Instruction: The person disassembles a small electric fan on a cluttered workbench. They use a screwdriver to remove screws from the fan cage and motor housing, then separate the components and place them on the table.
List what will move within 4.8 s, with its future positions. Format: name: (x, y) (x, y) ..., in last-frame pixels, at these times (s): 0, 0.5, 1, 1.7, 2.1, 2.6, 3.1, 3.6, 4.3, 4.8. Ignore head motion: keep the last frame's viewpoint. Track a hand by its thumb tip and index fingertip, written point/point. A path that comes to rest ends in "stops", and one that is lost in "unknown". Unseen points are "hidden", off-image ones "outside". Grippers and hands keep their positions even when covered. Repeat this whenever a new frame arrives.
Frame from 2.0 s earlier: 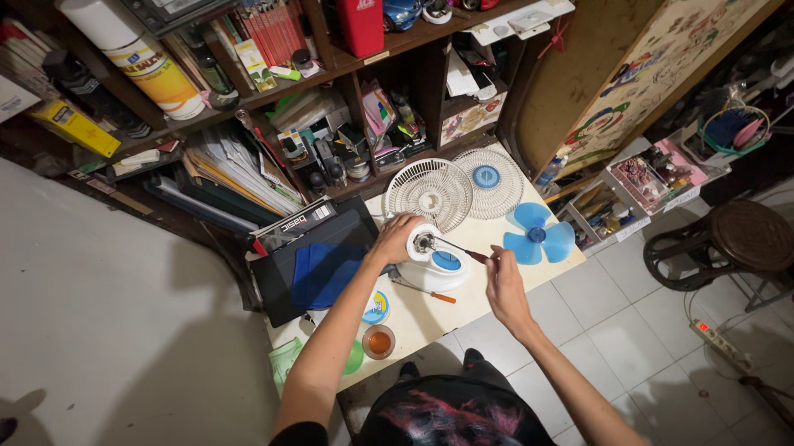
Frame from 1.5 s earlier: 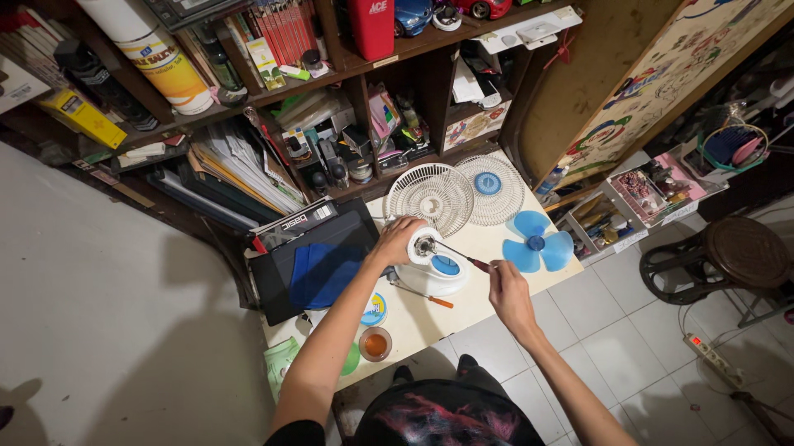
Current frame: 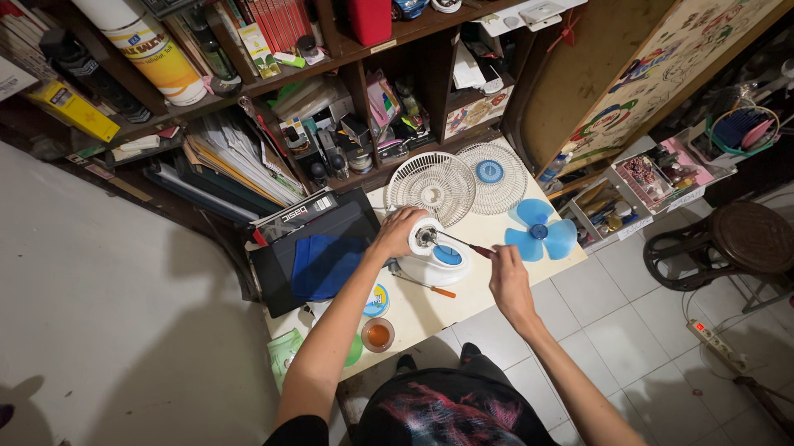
left hand: (419, 251)/(426, 212) (413, 250)/(426, 212) (413, 249)/(426, 211) (416, 250)/(426, 212) (414, 249)/(426, 212) (413, 248)/(425, 212) (412, 250)/(424, 212) (403, 257)/(419, 208) (409, 256)/(420, 211) (411, 253)/(413, 209)
right hand: (492, 257)/(492, 248) (491, 263)/(491, 254) (491, 258)/(499, 247) (489, 260)/(493, 252) (490, 260)/(496, 252) (490, 260)/(488, 252) (490, 264)/(493, 254) (494, 262)/(492, 255) (497, 266)/(496, 259) (506, 263)/(508, 259)

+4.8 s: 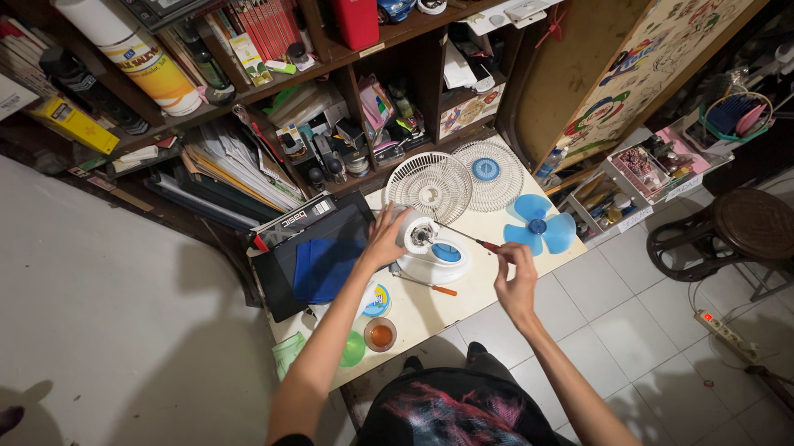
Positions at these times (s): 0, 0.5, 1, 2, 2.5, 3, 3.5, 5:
red-handled screwdriver: (475, 240) (472, 243) (472, 243) (503, 239) (524, 250) stops
small metal screw: hidden hidden hidden (459, 218) (491, 227) (487, 235) (487, 243) (482, 248)
left hand: (408, 251)/(408, 207) (408, 259)/(402, 220) (409, 258)/(404, 219) (403, 240)/(396, 223) (483, 272)/(480, 258) (497, 248)/(485, 235) (496, 247)/(488, 236) (490, 278)/(490, 272)
right hand: (500, 257)/(502, 253) (499, 255)/(501, 251) (496, 255)/(498, 251) (531, 255)/(532, 252) (548, 268)/(549, 266) (547, 269)/(547, 267) (548, 265)/(547, 264) (547, 278)/(544, 275)

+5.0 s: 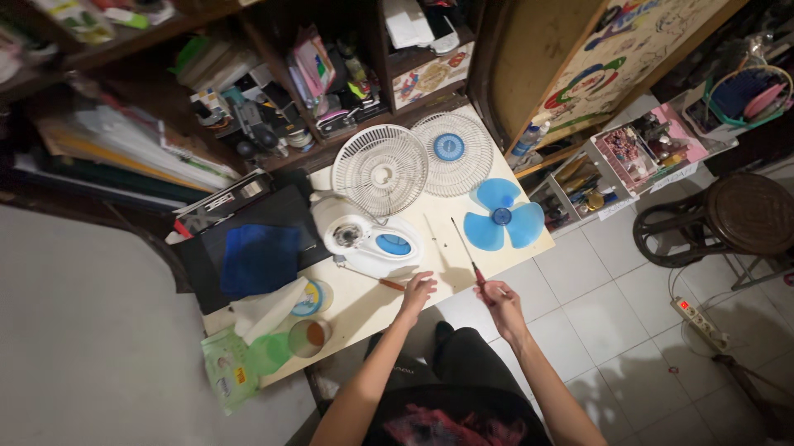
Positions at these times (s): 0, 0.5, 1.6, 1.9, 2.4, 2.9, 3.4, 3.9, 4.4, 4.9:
red-handled screwdriver: (471, 259) (386, 316) (356, 296) (355, 295) (345, 290) (339, 289) (328, 290) (343, 287) (321, 300) (332, 290)
white fan body with motor: (366, 240) (366, 240) (366, 240) (366, 240) (361, 241) (358, 245) (355, 246) (351, 250) (348, 252) (334, 258)
left hand: (430, 282)/(433, 274) (355, 296)/(368, 291) (340, 270)/(346, 269) (338, 268)/(344, 268) (303, 224)/(297, 229) (324, 212)/(329, 217) (325, 212)/(309, 213) (326, 214)/(298, 218) (324, 212)/(301, 220) (316, 216)/(302, 221)
right hand: (488, 289)/(485, 285) (407, 341)/(401, 330) (369, 315)/(367, 305) (366, 312)/(364, 303) (358, 309)/(357, 303) (348, 309)/(348, 302) (352, 328)/(339, 293) (359, 301)/(354, 305) (336, 331)/(323, 311) (348, 309)/(347, 298)

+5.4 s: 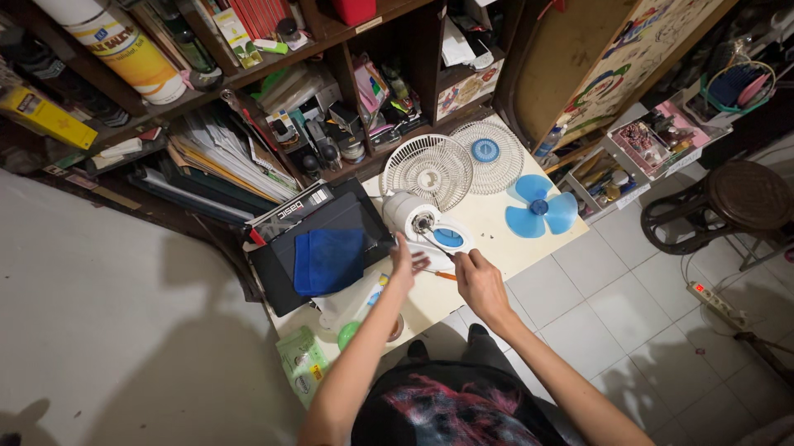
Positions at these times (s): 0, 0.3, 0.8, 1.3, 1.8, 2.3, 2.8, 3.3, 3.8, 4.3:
left hand: (400, 233)/(409, 245) (439, 247)/(443, 253) (442, 249)/(449, 252) (446, 250)/(453, 251) (448, 252)/(456, 252) (446, 254)/(452, 252) (446, 256)/(451, 255) (446, 258)/(451, 258) (445, 258)/(452, 255) (444, 258)/(447, 252)
right hand: (459, 266)/(458, 261) (458, 273)/(449, 256) (462, 278)/(460, 266) (470, 284)/(459, 268) (473, 292)/(464, 272) (468, 286)/(464, 271) (466, 292)/(459, 277) (472, 298)/(457, 282) (472, 300)/(459, 278) (461, 291)/(457, 278)

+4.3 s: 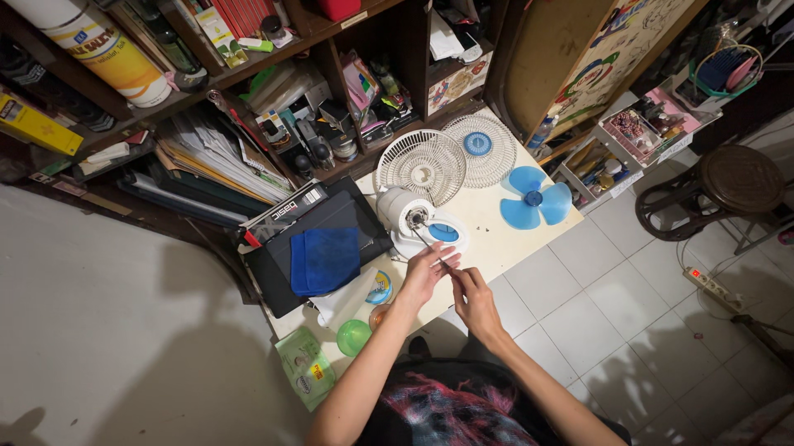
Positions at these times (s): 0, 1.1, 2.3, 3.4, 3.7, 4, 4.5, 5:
red-handled screwdriver: (440, 258) (444, 255) (501, 238) (532, 229) (538, 232) (531, 233) (515, 221) (511, 212)
left hand: (439, 251)/(442, 245) (417, 240)/(419, 234) (471, 247)/(466, 241) (486, 220)/(488, 219) (482, 234)/(480, 229) (481, 262)/(481, 258) (469, 273)/(469, 267) (422, 264)/(426, 263)
right hand: (455, 282)/(452, 270) (461, 282)/(458, 268) (510, 251)/(509, 248) (542, 240)/(540, 238) (549, 244)/(548, 242) (537, 248)/(539, 246) (512, 236)/(518, 238) (494, 242)/(504, 230)

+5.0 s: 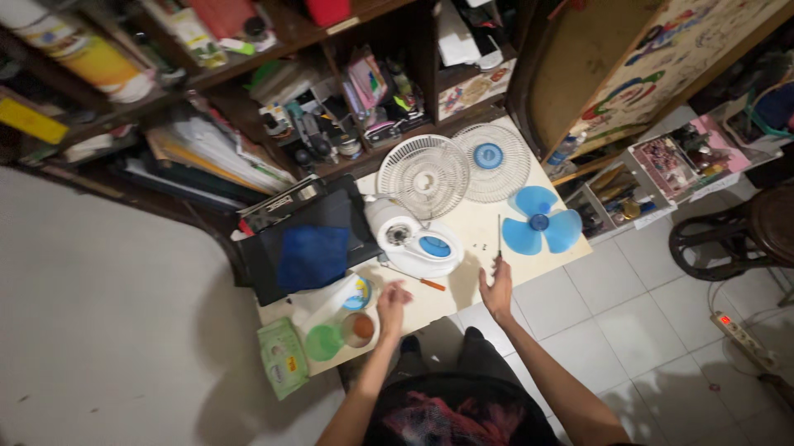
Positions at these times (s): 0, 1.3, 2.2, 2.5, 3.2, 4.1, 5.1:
left hand: (400, 285)/(405, 283) (372, 225)/(377, 228) (373, 222)/(366, 214) (367, 223)/(362, 208) (355, 204)/(356, 200) (372, 247)/(375, 246) (414, 291)/(421, 289)
right hand: (479, 272)/(491, 260) (385, 259)/(406, 227) (385, 257)/(407, 223) (385, 258)/(405, 223) (386, 257)/(407, 222) (406, 274)/(431, 245) (498, 285)/(500, 282)

